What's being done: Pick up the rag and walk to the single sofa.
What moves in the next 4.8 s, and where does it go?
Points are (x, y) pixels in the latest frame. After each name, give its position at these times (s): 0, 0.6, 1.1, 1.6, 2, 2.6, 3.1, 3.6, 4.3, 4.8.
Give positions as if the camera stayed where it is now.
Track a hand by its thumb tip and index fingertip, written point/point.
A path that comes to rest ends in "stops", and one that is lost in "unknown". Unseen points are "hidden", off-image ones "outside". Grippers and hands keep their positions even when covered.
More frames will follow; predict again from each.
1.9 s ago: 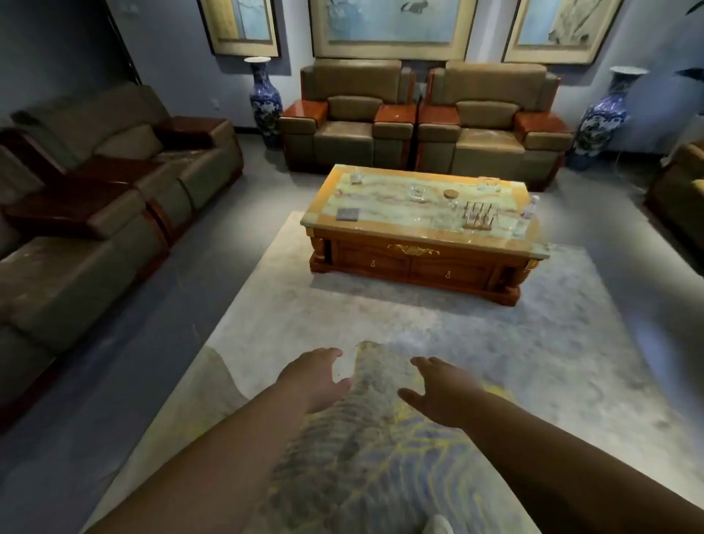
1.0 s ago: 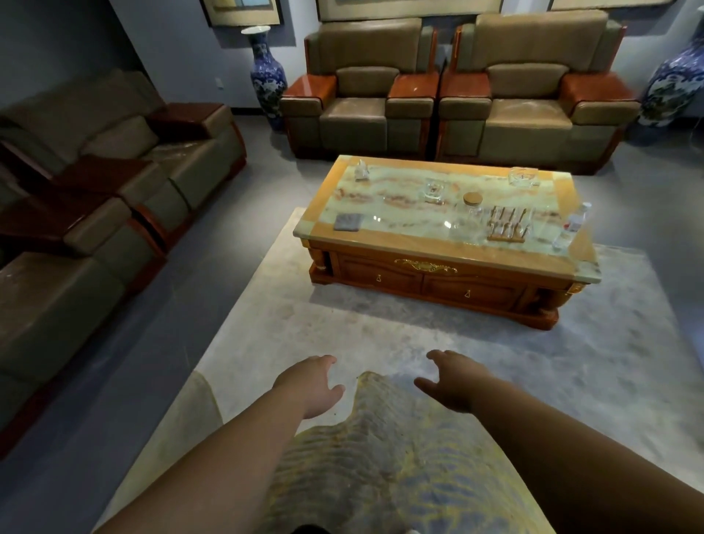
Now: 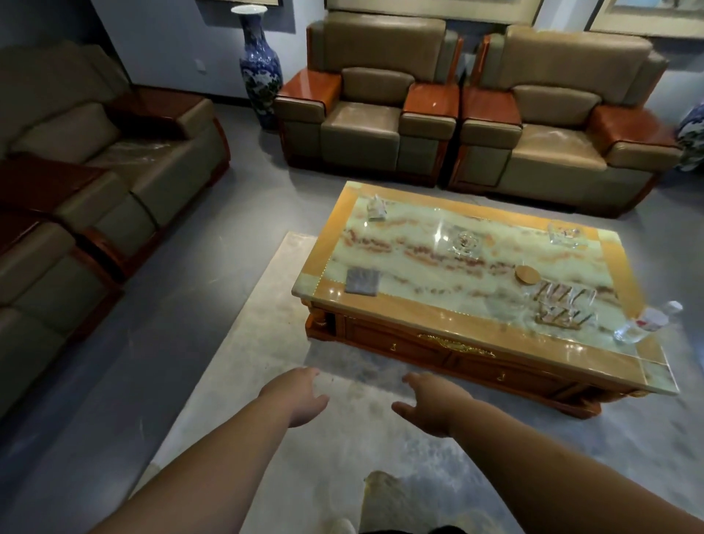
grey rag: (362, 281) (362, 281) (362, 281) (362, 281) (362, 281) (350, 256) (326, 228) (261, 280) outside outside
left hand: (331, 391)/(321, 365) (333, 302)/(324, 292) (327, 269)/(317, 265) (304, 267)/(298, 267) (319, 283)/(315, 285) (311, 259)/(306, 263) (272, 239)/(265, 244) (220, 349)/(211, 359) outside outside
right hand: (394, 404)/(405, 373) (393, 304)/(401, 303) (375, 272)/(382, 271) (358, 272)/(365, 274) (357, 288)/(361, 285) (358, 248)/(360, 249) (328, 229)/(327, 220) (251, 273)/(256, 273) outside outside

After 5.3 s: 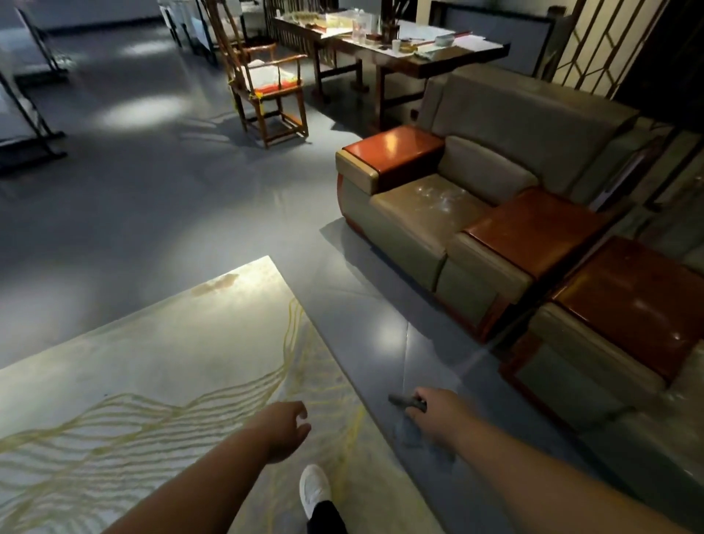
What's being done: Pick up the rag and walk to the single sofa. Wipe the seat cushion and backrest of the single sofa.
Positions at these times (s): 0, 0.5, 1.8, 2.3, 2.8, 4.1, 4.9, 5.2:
grey rag: (408, 418) (361, 300) (421, 180) (419, 172) (426, 192) (443, 224) (442, 231) (419, 213)
left hand: (310, 423)/(303, 415) (308, 288)/(304, 288) (383, 169)/(381, 173) (390, 154)/(389, 158) (396, 174)/(395, 178) (402, 204)/(407, 199) stops
right hand: (409, 407)/(422, 414) (360, 286)/(367, 291) (422, 172)/(424, 174) (424, 168)/(423, 168) (429, 188)/(429, 190) (430, 219)/(447, 219) (432, 224)/(448, 229) (406, 212)/(420, 211)

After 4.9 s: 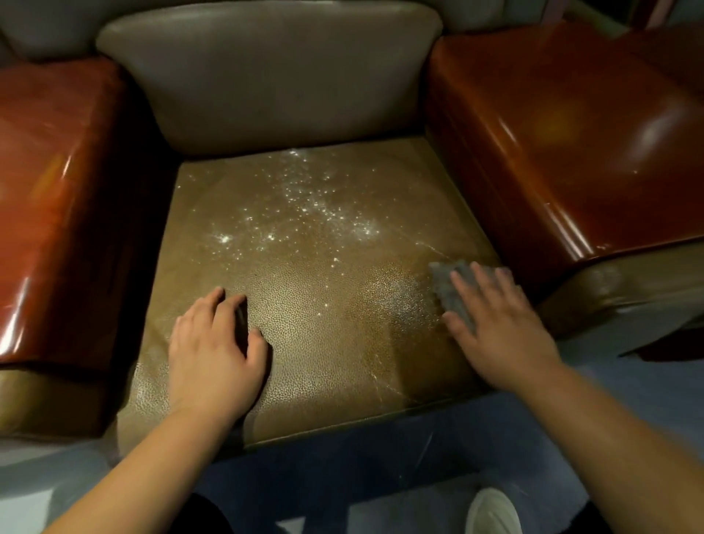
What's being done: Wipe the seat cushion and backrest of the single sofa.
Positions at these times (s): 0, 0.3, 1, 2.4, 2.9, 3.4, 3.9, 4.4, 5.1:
grey rag: (456, 291) (372, 323) (393, 260) (438, 226) (425, 212) (418, 208) (386, 187) (364, 185) (399, 159)
left hand: (255, 330)/(240, 300) (254, 331)/(240, 302) (260, 326)/(241, 295) (319, 285)/(305, 257) (319, 284)/(308, 256) (275, 247)/(245, 221) (279, 246)/(252, 222) (278, 250)/(254, 229) (264, 206)/(240, 189)
right hand: (448, 310)/(458, 270) (353, 374)/(354, 305) (377, 272)/(385, 232) (426, 235)/(444, 209) (402, 222)/(416, 194) (395, 221)/(408, 193) (361, 200)/(372, 173) (349, 198)/(357, 171) (387, 169)/(399, 151)

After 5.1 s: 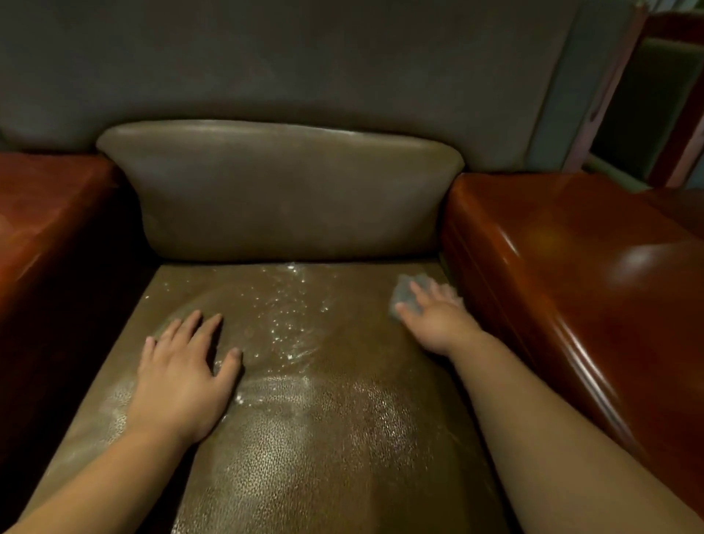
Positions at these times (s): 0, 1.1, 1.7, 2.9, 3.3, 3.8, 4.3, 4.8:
grey rag: (411, 293) (368, 277) (329, 285) (303, 264) (319, 266) (293, 275) (274, 264) (227, 270)
left hand: (238, 346)/(217, 313) (237, 346)/(220, 314) (236, 343)/(220, 307) (236, 346)/(218, 309) (234, 344)/(217, 309) (163, 374)/(130, 337) (154, 374)/(127, 339) (154, 375)/(126, 337)
right hand: (397, 305)/(412, 281) (348, 288)/(355, 273) (331, 286)/(334, 268) (274, 276)/(298, 262) (296, 280)/(304, 271) (280, 281)/(290, 268) (234, 279)/(261, 263) (201, 283)/(221, 267)

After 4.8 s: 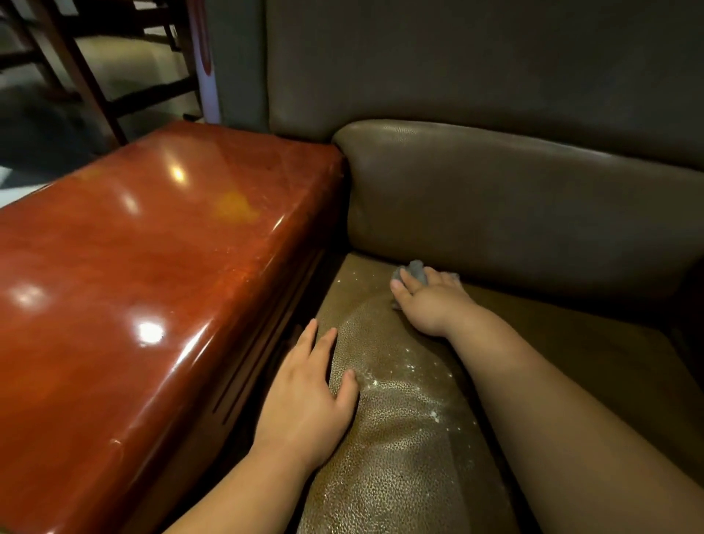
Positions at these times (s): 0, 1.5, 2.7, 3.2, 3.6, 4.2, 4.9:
grey rag: (414, 274) (354, 284) (336, 286) (355, 340) (376, 386) (445, 395) (485, 461)
left hand: (353, 362)/(332, 317) (354, 359)/(328, 314) (351, 363)/(307, 312) (352, 368)/(320, 324) (332, 455)/(306, 381) (335, 448)/(312, 378) (334, 449)/(311, 382)
right hand: (392, 282)/(403, 269) (364, 294)/(347, 275) (319, 323)/(315, 307) (358, 372)/(342, 341) (370, 424)/(355, 373) (458, 438)/(441, 375) (474, 519)/(464, 440)

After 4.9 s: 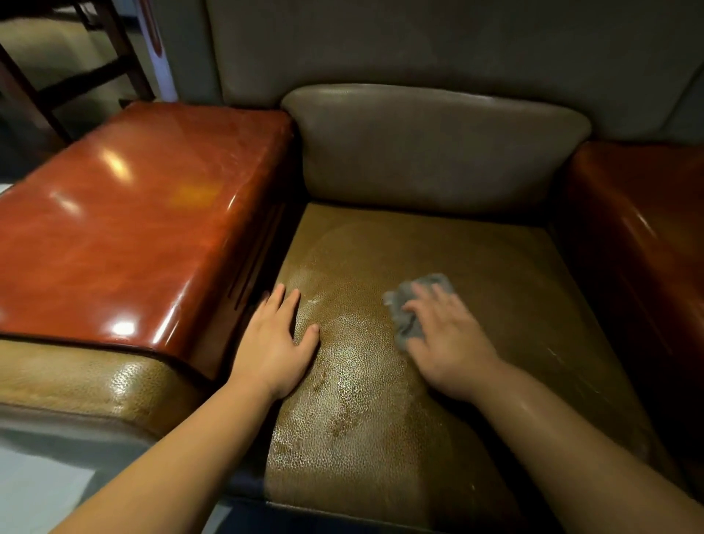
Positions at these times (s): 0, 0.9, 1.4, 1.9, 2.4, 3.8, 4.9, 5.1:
grey rag: (412, 305) (314, 284) (276, 281) (272, 313) (312, 368) (280, 409) (258, 338) (234, 432)
left hand: (316, 322)/(294, 287) (291, 392)/(266, 343) (293, 389)/(258, 341) (290, 394)/(253, 355) (292, 402)/(272, 352) (256, 483)/(251, 410) (180, 334)/(178, 280) (183, 327)/(178, 276)
right hand: (406, 333)/(401, 301) (297, 311)/(302, 281) (262, 324)/(271, 316) (273, 355)/(265, 341) (323, 402)/(302, 361) (267, 466)/(276, 398) (221, 403)/(244, 360) (241, 480)/(235, 429)

